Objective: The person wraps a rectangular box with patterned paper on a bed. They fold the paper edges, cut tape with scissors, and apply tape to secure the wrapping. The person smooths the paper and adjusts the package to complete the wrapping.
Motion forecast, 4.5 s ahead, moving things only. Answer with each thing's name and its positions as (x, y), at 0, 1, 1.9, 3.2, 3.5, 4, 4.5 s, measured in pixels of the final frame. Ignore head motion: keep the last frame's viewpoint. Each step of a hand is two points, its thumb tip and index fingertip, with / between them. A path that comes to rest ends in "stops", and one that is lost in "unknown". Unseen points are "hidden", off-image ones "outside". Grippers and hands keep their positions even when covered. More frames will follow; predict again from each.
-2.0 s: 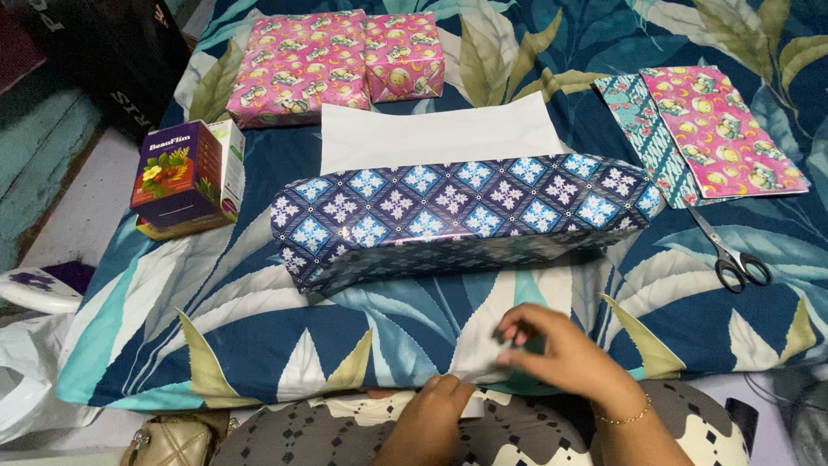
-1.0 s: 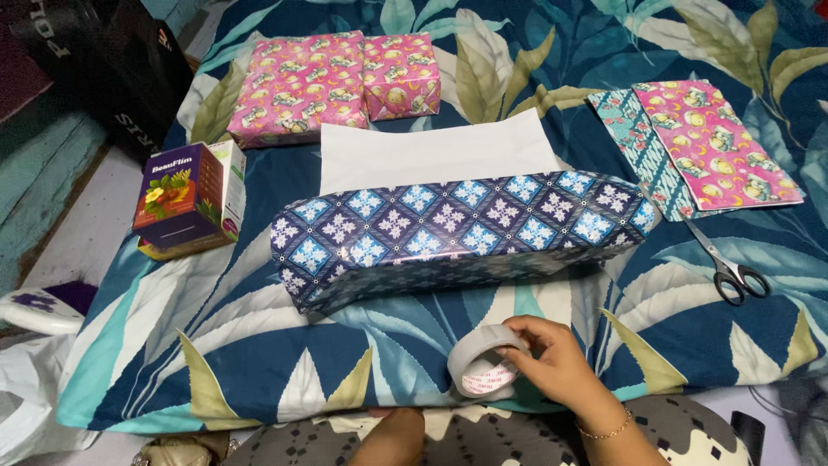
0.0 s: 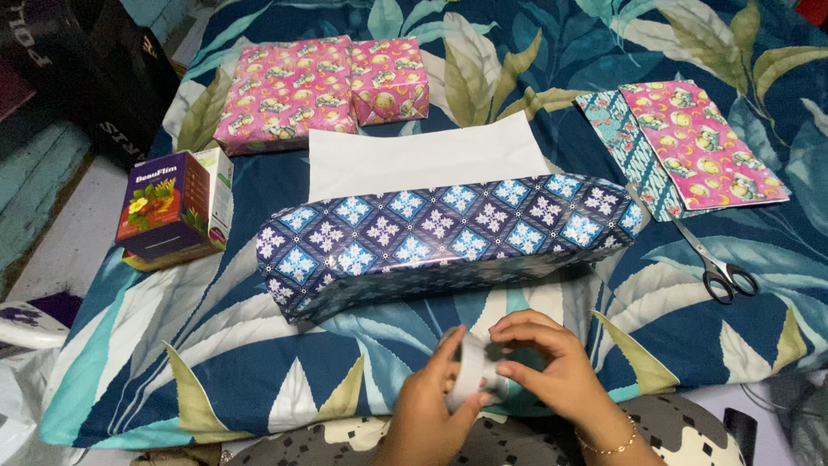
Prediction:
roll of clear tape: (471, 371) (474, 375) (462, 369) (448, 360) stops
black-handled scissors: (712, 264) (712, 264) (712, 264) (708, 262) (703, 264) (643, 361) (524, 325)
left hand: (481, 399)/(459, 327) (490, 396)/(459, 332) (481, 382)/(451, 325) (458, 359)/(449, 312) (461, 357)/(449, 308) (465, 357)/(454, 310) (464, 355)/(455, 312)
right hand: (498, 367)/(491, 337) (486, 358)/(484, 342) (467, 327)/(466, 324) (716, 294)/(734, 283) (711, 299)/(737, 297) (681, 390)/(647, 356) (559, 342)/(527, 323)

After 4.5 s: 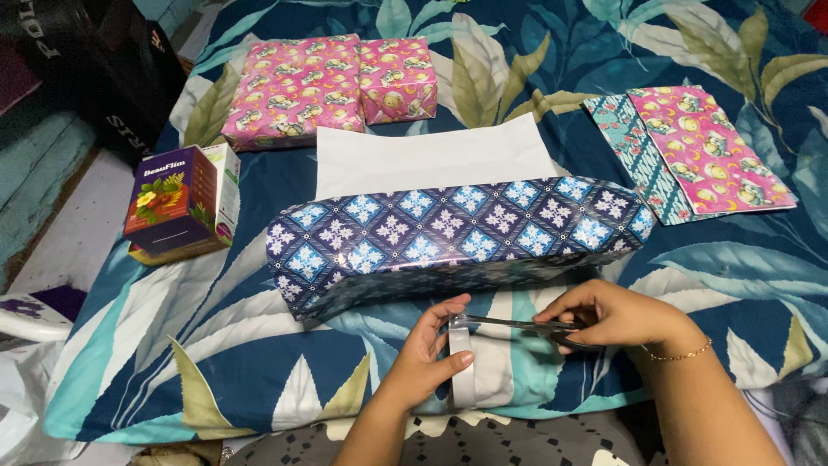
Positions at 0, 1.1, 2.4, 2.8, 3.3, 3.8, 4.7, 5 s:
roll of clear tape: (459, 364) (463, 375) (405, 352) stops
black-handled scissors: (533, 326) (531, 337) (571, 303) stops
long box in blue patterned wrapping paper: (453, 239) (453, 239) (453, 239) (453, 239) (453, 239) (450, 241) (444, 255) (447, 248)
small strip of clear tape: hidden (451, 300) (470, 338) (468, 341) hidden hidden hidden hidden
left hand: (471, 355)/(462, 311) (480, 386)/(445, 294) (479, 435)/(464, 335) (481, 445)/(474, 344) (428, 391)/(418, 353) (297, 200)/(291, 191) (306, 166)/(301, 145) (290, 191)/(297, 179)
right hand: (567, 344)/(534, 324) (564, 352)/(529, 330) (478, 356)/(476, 344) (488, 347)/(483, 350) (509, 348)/(509, 346) (485, 277)/(502, 212) (479, 302)/(506, 231) (480, 294)/(508, 224)

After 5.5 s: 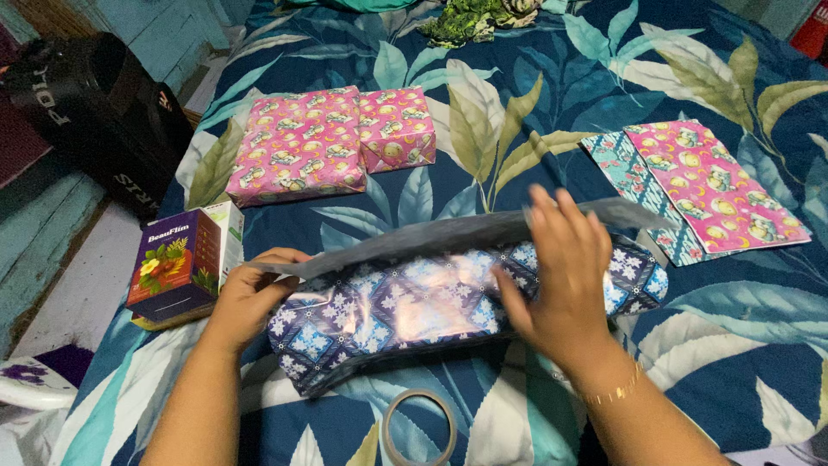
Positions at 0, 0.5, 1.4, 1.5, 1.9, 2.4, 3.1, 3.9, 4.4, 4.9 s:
left hand: (294, 283)/(307, 270) (446, 369)/(444, 323) (322, 318)/(333, 256) (296, 310)/(304, 285) (262, 327)/(266, 306) (484, 356)/(476, 286) (272, 263)/(247, 261) (292, 284)/(274, 259) (252, 321)/(181, 278) (474, 340)/(479, 284)
right hand: (502, 272)/(537, 214) (497, 249)/(484, 197) (485, 323)/(494, 301) (471, 344)/(493, 303) (472, 338)/(488, 302) (476, 338)/(502, 295) (475, 339)/(508, 299) (476, 342)/(506, 311) (477, 341)/(511, 300) (492, 338)/(520, 290)

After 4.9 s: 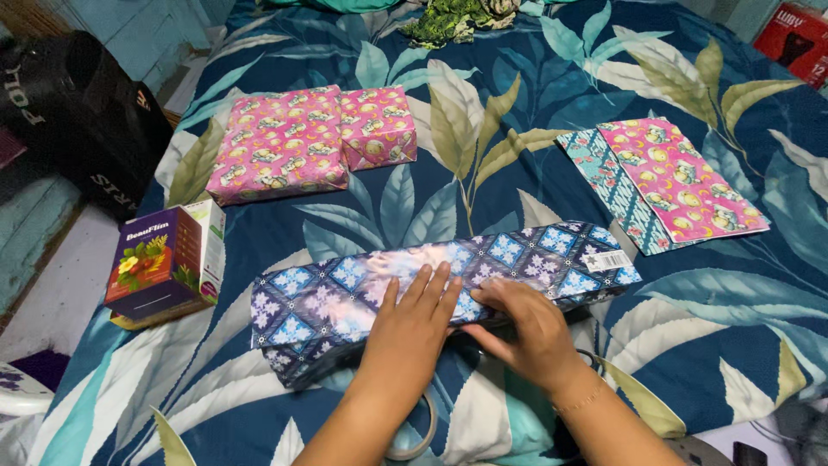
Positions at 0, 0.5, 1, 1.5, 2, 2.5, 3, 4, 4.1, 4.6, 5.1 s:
long box in blue patterned wrapping paper: (441, 295) (437, 298) (432, 298) stops
left hand: (453, 333)/(457, 279) (443, 336)/(465, 294) (489, 330)/(496, 284) (488, 325)/(502, 290) (505, 331)/(535, 285) (517, 317)/(530, 290) (522, 319)/(543, 294) (522, 324)/(548, 301) stops
right hand: (469, 331)/(495, 283) (512, 321)/(577, 263) (511, 320)/(575, 264) (589, 317)/(616, 274) (564, 323)/(607, 273) (558, 313)/(598, 261) (558, 311)/(632, 265) (586, 319)/(566, 295) (588, 313)/(567, 292) (579, 316)/(564, 296) (575, 315)/(563, 293)

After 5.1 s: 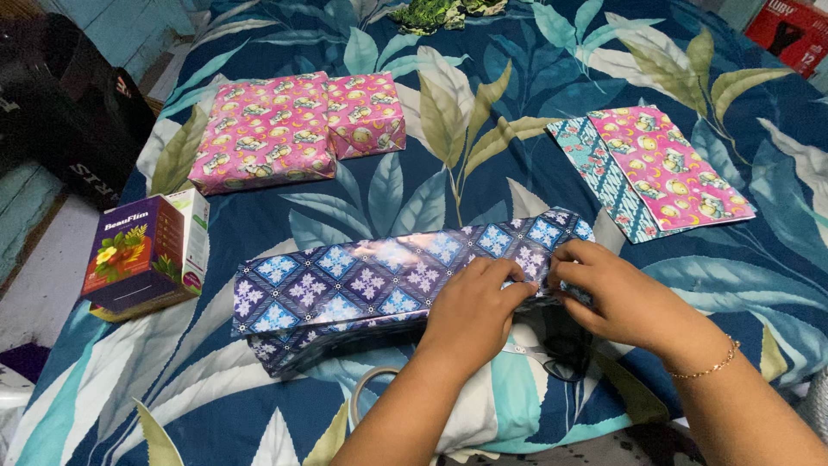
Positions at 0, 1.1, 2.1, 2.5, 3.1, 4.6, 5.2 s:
right hand: (563, 304)/(552, 282) (559, 292)/(559, 281) (557, 295)/(561, 286) (556, 292)/(561, 281) (553, 288)/(555, 281) (573, 279)/(574, 265) (559, 306)/(552, 284)

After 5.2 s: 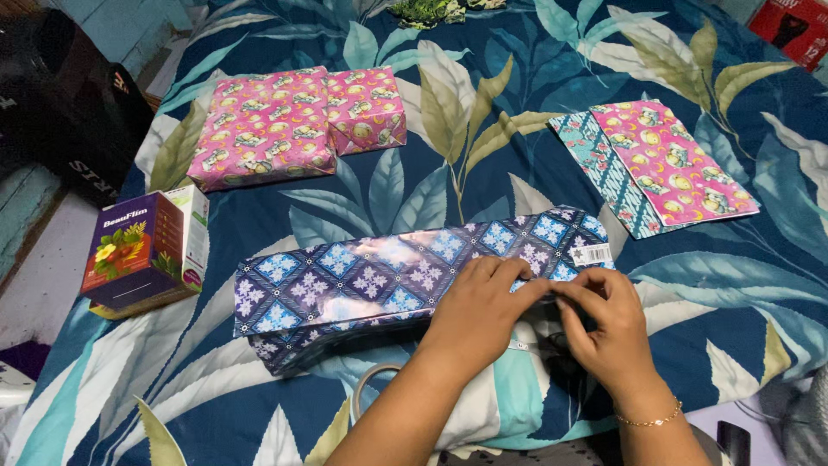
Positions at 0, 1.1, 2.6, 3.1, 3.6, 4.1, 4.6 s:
roll of clear tape: (378, 396) (378, 396) hidden (387, 413) (404, 406) (436, 416) (447, 421)
left hand: (509, 307)/(542, 281) (512, 305)/(533, 282) (515, 325)/(521, 307) (406, 434)/(377, 387) (423, 443)/(418, 427) (447, 461)/(444, 443) outside/(448, 448)
right hand: (562, 305)/(556, 283) (536, 324)/(550, 288) (570, 406)/(581, 369) (619, 454)/(620, 435) (549, 406)/(554, 397) (478, 412)/(464, 382) (481, 410)/(480, 403)

